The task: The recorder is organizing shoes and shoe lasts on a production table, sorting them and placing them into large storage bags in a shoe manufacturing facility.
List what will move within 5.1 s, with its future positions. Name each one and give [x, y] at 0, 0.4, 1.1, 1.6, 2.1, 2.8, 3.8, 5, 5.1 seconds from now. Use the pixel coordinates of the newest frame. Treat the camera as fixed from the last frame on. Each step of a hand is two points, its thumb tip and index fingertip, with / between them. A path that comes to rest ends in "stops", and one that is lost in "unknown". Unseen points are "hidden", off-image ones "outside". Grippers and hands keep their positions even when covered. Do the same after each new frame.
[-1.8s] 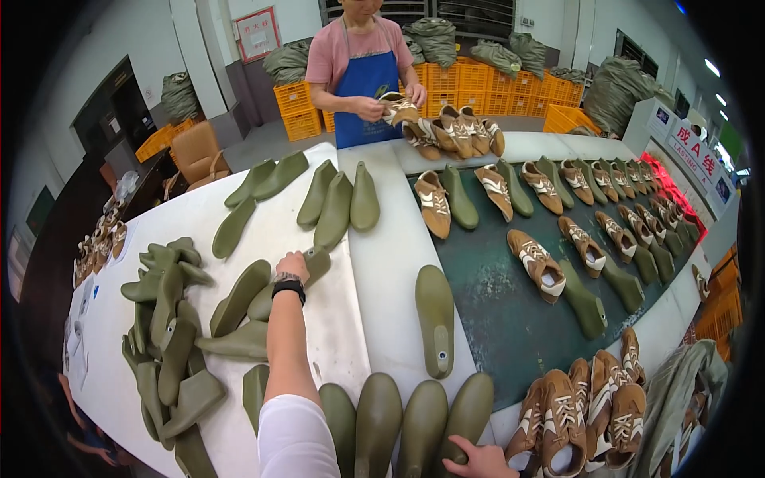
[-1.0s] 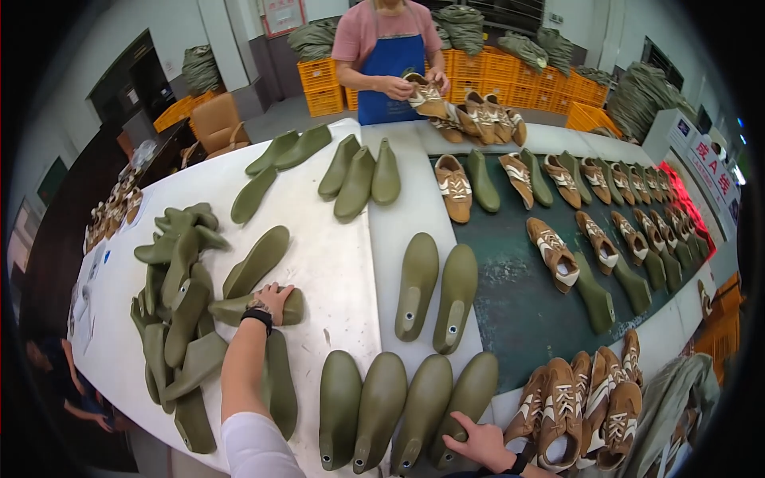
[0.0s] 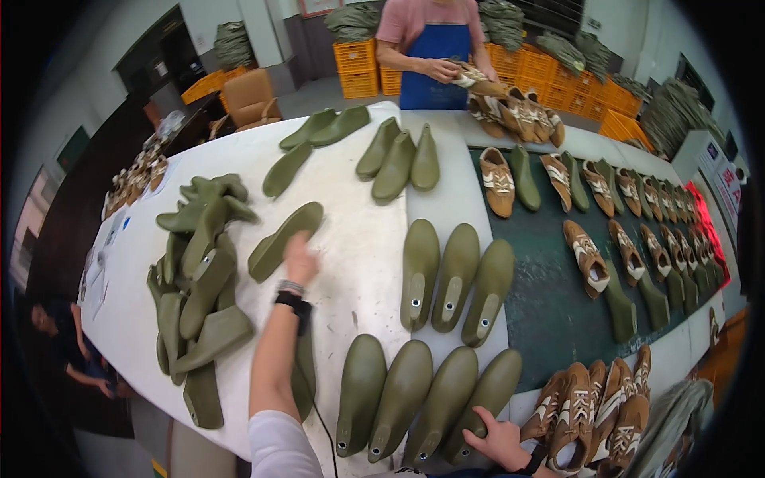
green shoe last: [489, 292] [489, 292] [489, 292] [489, 292] [489, 292] [489, 292] [571, 317] [578, 299] [578, 299]
green shoe last: [283, 240] [292, 243] [385, 262] [392, 264] stops
green shoe last: [302, 370] [302, 370] [302, 370] [302, 374] [318, 261] [364, 278] stops
brown sneaker with white stripes: [573, 418] [573, 418] [573, 418] [573, 418] [573, 418] [573, 418] [573, 418] [568, 277] [559, 275]
left hand: [311, 252]/[305, 233] [301, 279]/[292, 257] [390, 263]/[366, 249] [313, 336]/[288, 305] [317, 269]/[301, 231] [359, 364]/[361, 333] [363, 436]/[349, 415] [458, 443]/[449, 425] [458, 444]/[450, 426]
right hand: [464, 433]/[476, 411] [465, 435]/[478, 412] [460, 431]/[473, 408] [459, 427]/[471, 403] [462, 426]/[474, 403] [491, 394]/[498, 373] [584, 343]/[580, 313] [568, 296]/[570, 284] [566, 294]/[566, 282]

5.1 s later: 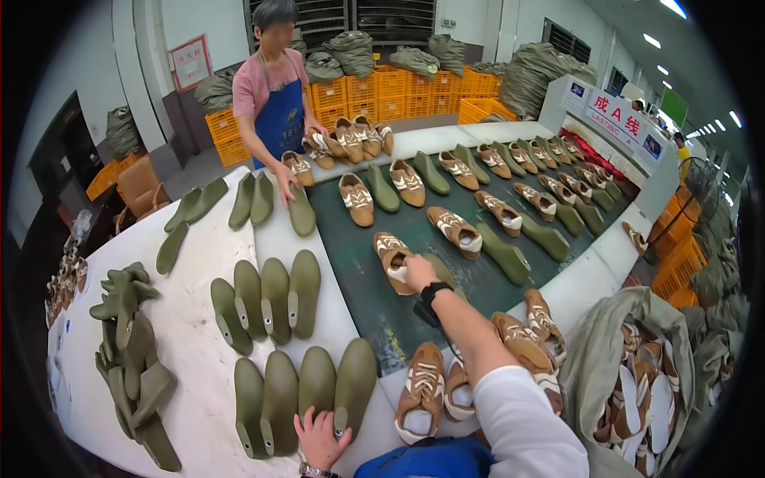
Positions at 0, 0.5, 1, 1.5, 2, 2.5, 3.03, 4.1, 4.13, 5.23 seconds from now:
green shoe last: [354, 386] [354, 386] [377, 348] [388, 319] [392, 318] [411, 312] stops
green shoe last: [316, 388] [316, 388] [316, 388] [316, 388] [316, 388] [315, 396] [330, 404] stops
brown sneaker with white stripes: [396, 262] [421, 256] stops
brown sneaker with white stripes: [421, 392] [421, 392] [415, 393] [419, 396] [424, 396] [426, 399] [381, 396] stops
brown sneaker with white stripes: [526, 345] [526, 345] [526, 345] [526, 345] [526, 345] [526, 345] [526, 345] [524, 368] stops
left hand: [349, 430]/[332, 415] [345, 426]/[330, 400] [382, 374]/[371, 342] [390, 335]/[369, 313] [393, 344]/[373, 318] [311, 403]/[301, 385] [336, 427]/[323, 406] [439, 408]/[441, 394] [438, 410]/[440, 397] [290, 422]/[279, 407]
right hand: [409, 276]/[407, 265] [425, 355]/[416, 348] [425, 449]/[421, 436] [431, 446]/[427, 437] [432, 447]/[429, 437] [425, 445]/[428, 434] [410, 437]/[411, 428] [556, 390]/[560, 374] [557, 387]/[560, 372] [412, 453]/[402, 444]

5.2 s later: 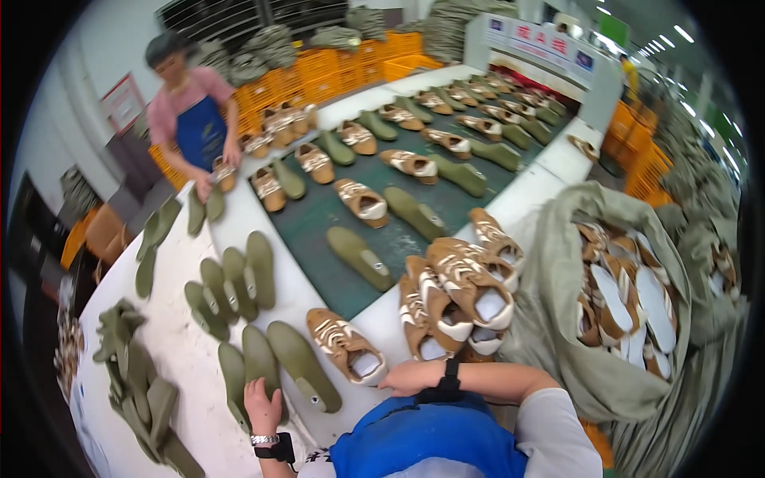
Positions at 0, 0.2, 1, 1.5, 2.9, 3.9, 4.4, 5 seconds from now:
green shoe last: [304, 364] [304, 364] [304, 364] [304, 364] [335, 328] [328, 323] stops
green shoe last: [261, 368] [261, 368] [253, 372] [255, 372] [310, 345] [301, 345] stops
green shoe last: [235, 385] [235, 385] [220, 387] [225, 387] [302, 376] stops
brown sneaker with white stripes: [347, 345] [347, 345] [323, 269] [302, 232] [306, 224] stops
green shoe last: [160, 411] [160, 411] [160, 411] [160, 411] [160, 411] [181, 312] [155, 242] [155, 242]
green shoe last: hidden hidden [132, 385] [132, 385] [132, 385] [132, 385] [157, 417] [255, 381]
left hand: [277, 394]/[263, 381] [293, 404]/[274, 389] [278, 398]/[255, 388] [278, 401]/[254, 392] [278, 388]/[263, 377] [167, 331]/[160, 330] [151, 404]/[144, 409] [185, 442]/[164, 435]
right hand: [394, 396]/[383, 390] [384, 393]/[375, 388] [335, 272]/[333, 262] [329, 251]/[318, 239] [335, 366]/[324, 331] [331, 376]/[323, 348] [331, 376]/[325, 348] [343, 370]/[336, 341]

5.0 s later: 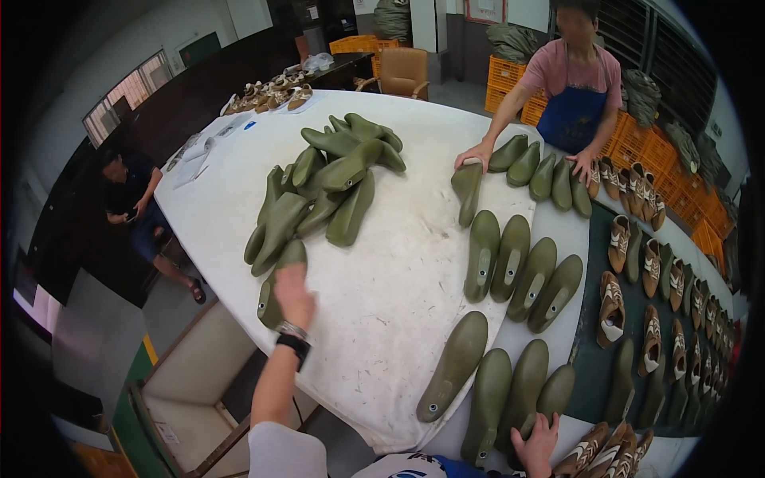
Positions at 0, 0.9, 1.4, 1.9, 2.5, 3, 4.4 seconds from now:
green shoe last: [281, 284] [434, 356] stops
green shoe last: [350, 209] [350, 209] [353, 208] [400, 261] stops
green shoe last: hidden hidden [329, 209] [345, 204] [365, 227] [433, 197] [525, 176]
green shoe last: hidden hidden hidden [336, 175] [336, 175] [336, 175] [390, 183]
left hand: [312, 294]/[302, 267] [403, 364]/[390, 339] [363, 245]/[345, 224] [361, 256]/[351, 227] [371, 227]/[363, 230] [421, 196]/[415, 186] [394, 187]/[390, 199]
right hand: [513, 435]/[539, 415] [512, 419]/[535, 404] [523, 427]/[539, 420] stops

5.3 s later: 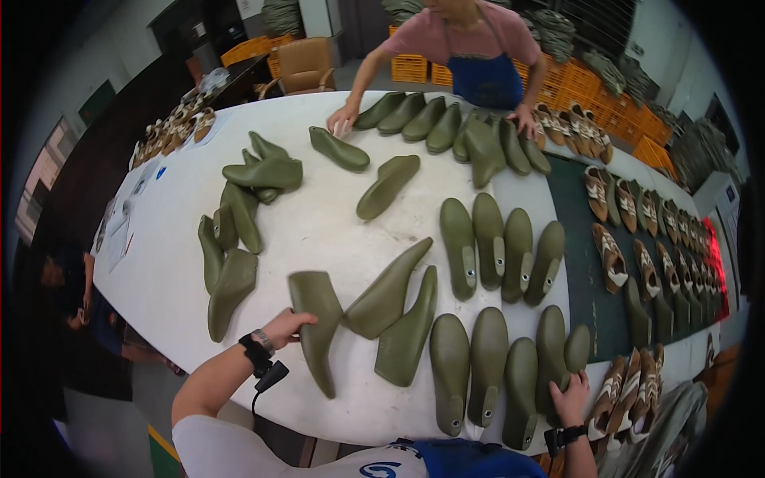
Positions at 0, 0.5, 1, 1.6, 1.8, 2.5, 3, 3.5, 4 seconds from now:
green shoe last: [316, 325] [332, 262] [375, 271] [375, 281] stops
green shoe last: [231, 292] [231, 292] [231, 292] [268, 296] [313, 326] stops
green shoe last: [225, 227] [225, 227] [225, 227] [225, 227] [225, 227] [246, 222] [341, 183] [390, 159] [390, 159]
green shoe last: [243, 216] [243, 216] [243, 216] [243, 216] [243, 216] [243, 216] [243, 216] [378, 216] [416, 329]
left hand: [316, 319]/[316, 317] [299, 279]/[272, 260] [369, 306]/[359, 276] [270, 316]/[259, 295] [286, 305]/[286, 292] [251, 239]/[235, 225] [352, 203]/[344, 178] [350, 215]/[363, 202] [308, 235]/[294, 211]

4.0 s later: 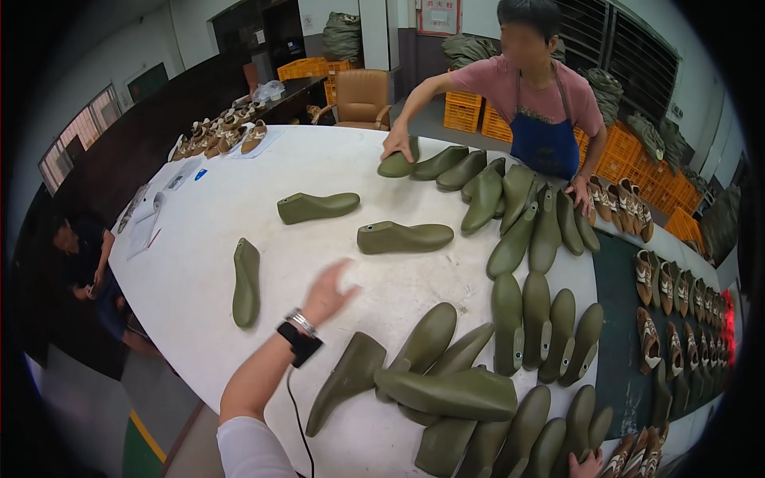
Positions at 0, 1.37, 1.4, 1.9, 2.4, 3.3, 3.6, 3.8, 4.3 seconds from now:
green shoe last: [599, 430] [599, 455] [599, 455] [596, 457] [654, 432] [666, 399] stops
green shoe last: [577, 428] [577, 428] [577, 428] [577, 428] [577, 428] [577, 428] [604, 418] [607, 399] [636, 409]
green shoe last: [245, 282] [276, 387] [280, 388] [563, 471] [568, 456] [560, 460] stops
left hand: [357, 290]/[347, 262] [270, 392]/[262, 377] [267, 392]/[260, 377] outside outside outside/[550, 477] stops
right hand: [575, 454]/[586, 454] [590, 469]/[608, 455] [589, 470]/[608, 456] outside/[601, 458] [666, 425]/[659, 427] [630, 402]/[630, 393] [588, 448]/[588, 435] [595, 428]/[591, 422] [632, 434]/[628, 422]

